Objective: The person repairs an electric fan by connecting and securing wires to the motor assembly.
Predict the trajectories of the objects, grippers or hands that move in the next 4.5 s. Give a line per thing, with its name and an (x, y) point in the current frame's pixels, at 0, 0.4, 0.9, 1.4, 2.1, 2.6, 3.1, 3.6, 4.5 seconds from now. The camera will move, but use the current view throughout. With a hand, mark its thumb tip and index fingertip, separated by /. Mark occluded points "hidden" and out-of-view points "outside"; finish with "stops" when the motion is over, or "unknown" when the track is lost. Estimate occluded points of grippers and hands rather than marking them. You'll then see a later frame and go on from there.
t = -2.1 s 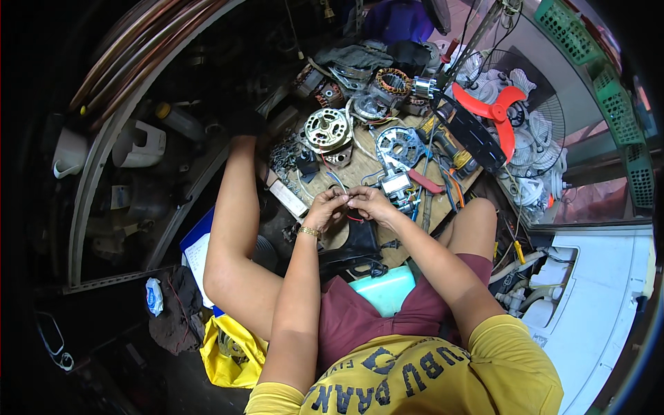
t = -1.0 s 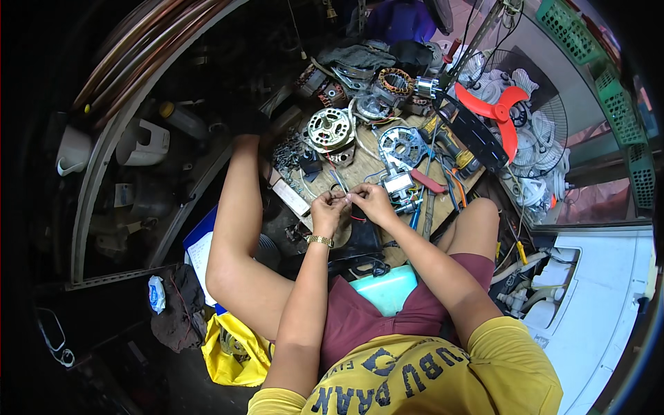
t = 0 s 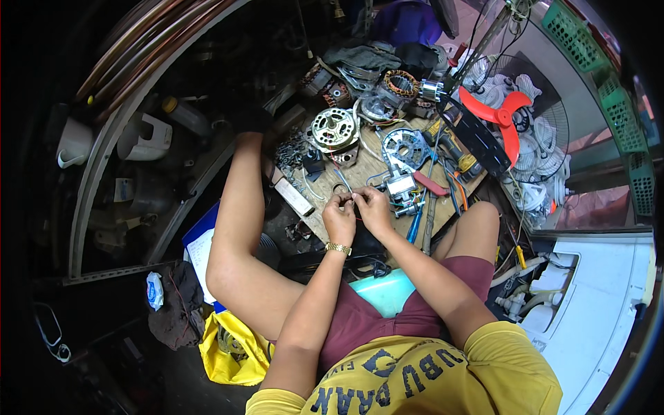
black electrical tape roll: (341, 192) (341, 192) (334, 195) (339, 192) (358, 230) (365, 243) (367, 246) (360, 242) (360, 241)
left hand: (348, 199)/(346, 196) (345, 201)/(346, 196) (335, 203)/(336, 197) (344, 206)/(335, 202) (359, 242)/(353, 232) (363, 252)/(361, 238) (365, 253)/(362, 244) (372, 253)/(357, 247) (363, 252)/(355, 242)
right hand: (355, 195)/(354, 193) (356, 196)/(356, 194) (356, 190)/(358, 191) (358, 192)/(358, 186) (369, 230)/(363, 222) (376, 238)/(373, 229) (379, 245)/(381, 236) (376, 248)/(383, 241) (376, 242)/(382, 234)

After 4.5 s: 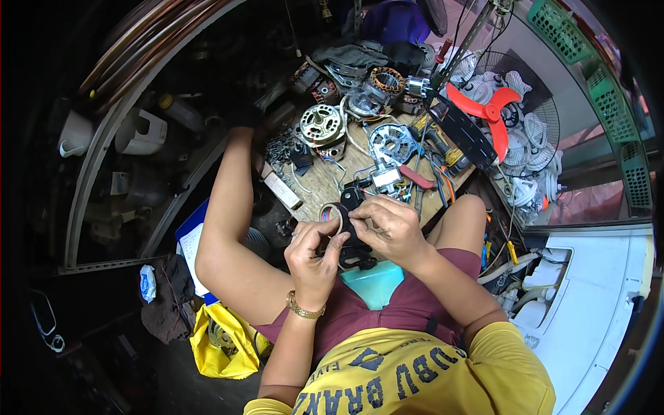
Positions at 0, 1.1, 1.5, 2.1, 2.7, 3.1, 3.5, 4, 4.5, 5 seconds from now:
black electrical tape roll: (335, 219) (349, 218) (346, 216) (336, 214) (337, 216) (335, 218) (331, 216) (331, 219) (329, 219) (311, 205)
left hand: (343, 235)/(335, 225) (343, 229)/(314, 189) (360, 238)/(323, 198) (342, 233)/(330, 210) (341, 237)/(331, 215) (341, 236)/(345, 216) (337, 234)/(337, 211) (338, 235)/(327, 205) (335, 234)/(327, 211) (307, 210)/(305, 208)
right hand: (354, 224)/(360, 217) (358, 212)/(348, 196) (355, 206)/(351, 202) (354, 223)/(354, 213) (356, 225)/(359, 217) (356, 228)/(361, 218) (353, 224)/(357, 213) (355, 227)/(359, 217) (343, 222)/(346, 218) (409, 172)/(404, 154)

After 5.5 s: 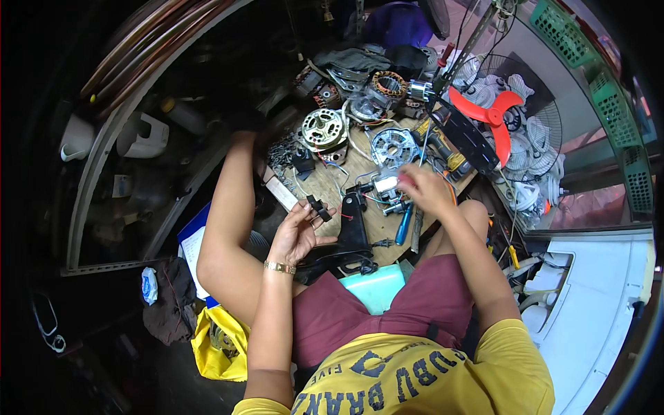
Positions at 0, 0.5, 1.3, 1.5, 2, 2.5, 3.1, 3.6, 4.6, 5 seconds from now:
black electrical tape roll: (319, 209) (325, 204) (331, 196) (331, 196) (331, 196) (331, 196) (331, 196) hidden hidden hidden
red-handled knife: (403, 178) (359, 205) (412, 162) (414, 170) stops
bunch of thin motor wires: (341, 173) (341, 173) (341, 173) (343, 174) (344, 172) (341, 178) (343, 177) (342, 178) (321, 185) (334, 181)
short strip of black tape: hidden hidden (315, 175) (344, 171) (364, 167) (350, 192) (350, 192) (348, 195) (335, 198) (341, 195)
left hand: (310, 204)/(314, 203) (325, 203)/(332, 200) (326, 184)/(320, 164) (352, 194)/(341, 174) (350, 186)/(339, 174) (351, 199)/(346, 189) (351, 198)/(347, 189) (345, 196)/(344, 194) (335, 203)/(337, 202) (334, 197)/(333, 191)
right hand: (405, 185)/(408, 171) (365, 215)/(369, 198) (412, 162)/(418, 147) (361, 173)/(357, 164) (367, 169)/(367, 167) (355, 193)/(355, 189) (352, 192)/(356, 190) (353, 195)/(354, 191) (340, 199)/(338, 193) (344, 199)/(345, 191)

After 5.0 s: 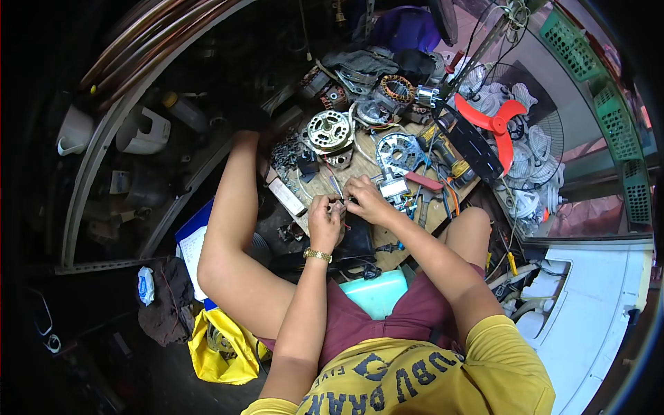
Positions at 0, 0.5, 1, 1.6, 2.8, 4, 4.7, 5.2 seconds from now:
left hand: (335, 204)/(334, 198) (347, 207)/(345, 211) (340, 201)/(342, 203) (340, 204)/(340, 202) (336, 205)/(335, 196) (340, 201)/(342, 198) (342, 200)/(343, 203) (336, 203)/(341, 206)

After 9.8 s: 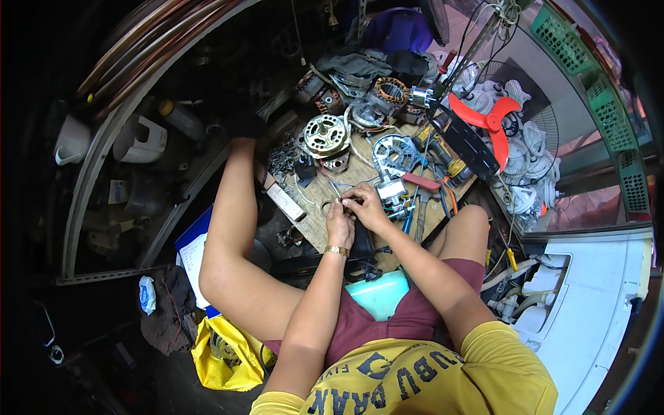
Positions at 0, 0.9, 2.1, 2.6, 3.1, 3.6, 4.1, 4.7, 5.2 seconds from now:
bunch of thin motor wires: (335, 189) (328, 183) (323, 190) (334, 192) (326, 194) stops
left hand: (337, 197)/(344, 196) (325, 202)/(330, 203) (307, 200)/(311, 189) (337, 223)/(338, 218) (343, 212)/(341, 212) (340, 210)/(339, 210) (342, 204)/(342, 206) (344, 204)/(345, 202) (340, 203)/(341, 200)
right hand: (344, 202)/(344, 197) (345, 192)/(345, 184) (352, 180)/(353, 175) (362, 197)/(365, 197) (341, 209)/(341, 202) (348, 207)/(343, 198) (348, 202)/(346, 196) (319, 167)/(320, 167) (354, 193)/(356, 192)

